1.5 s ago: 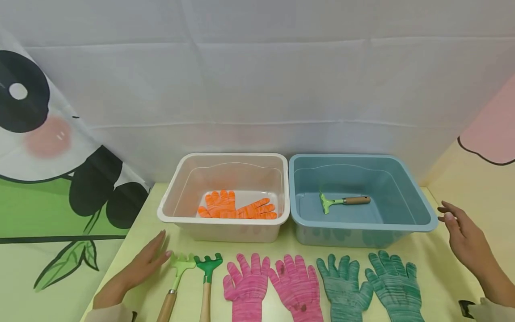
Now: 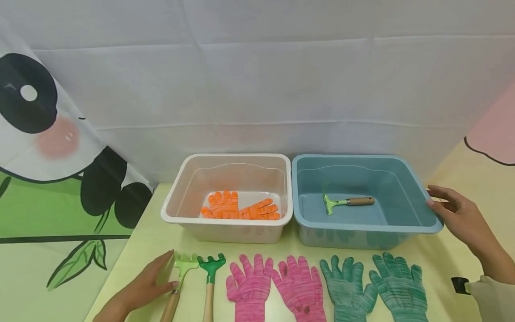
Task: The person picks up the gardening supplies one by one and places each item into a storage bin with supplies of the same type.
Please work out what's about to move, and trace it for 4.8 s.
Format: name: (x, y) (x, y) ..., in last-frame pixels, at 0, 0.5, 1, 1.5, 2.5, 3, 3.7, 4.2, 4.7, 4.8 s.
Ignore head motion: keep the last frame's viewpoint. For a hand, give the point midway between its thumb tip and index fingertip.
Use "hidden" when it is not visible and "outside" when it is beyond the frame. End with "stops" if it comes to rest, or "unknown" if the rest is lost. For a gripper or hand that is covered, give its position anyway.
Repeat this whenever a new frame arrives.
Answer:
light green hand rake with brown wooden handle: (177, 289) (177, 289) (177, 289) (177, 288) (170, 286) (171, 285) (176, 284) (183, 281) (193, 277) (196, 275)
left hand: (170, 265) (171, 274) (174, 280) (170, 297) (163, 295) (164, 291) (170, 290) (176, 286) (186, 281) (189, 280)

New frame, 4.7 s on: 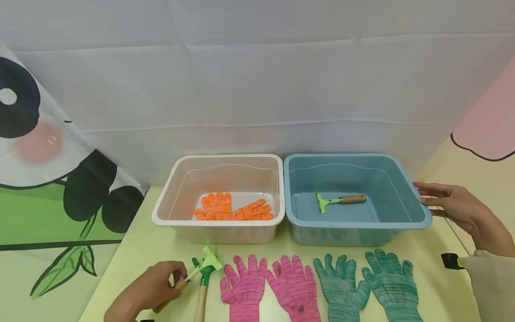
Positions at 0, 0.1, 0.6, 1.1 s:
light green hand rake with brown wooden handle: (187, 280) (190, 278) (202, 274) (217, 273)
left hand: (179, 285) (182, 283) (194, 278) (206, 279)

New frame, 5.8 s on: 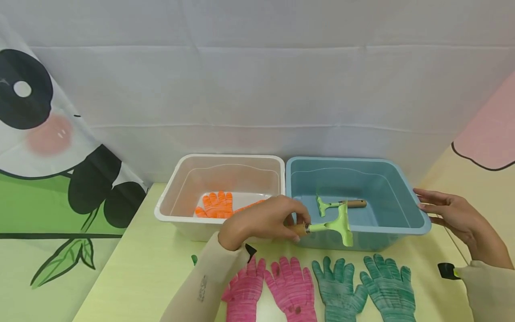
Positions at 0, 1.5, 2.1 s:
light green hand rake with brown wooden handle: (309, 228) (339, 210) (348, 200)
left hand: (296, 234) (323, 216) (331, 206)

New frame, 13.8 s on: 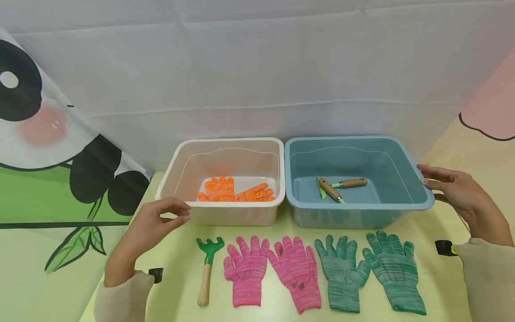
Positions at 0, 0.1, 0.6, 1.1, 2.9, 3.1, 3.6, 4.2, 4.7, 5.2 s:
dark green hand rake with pale wooden handle: (208, 268) (208, 268) (208, 268) (208, 268) hidden (202, 269) (201, 260) (211, 255) (221, 248) (231, 242)
left hand: (185, 215) (185, 218) (190, 232) (198, 248) unknown

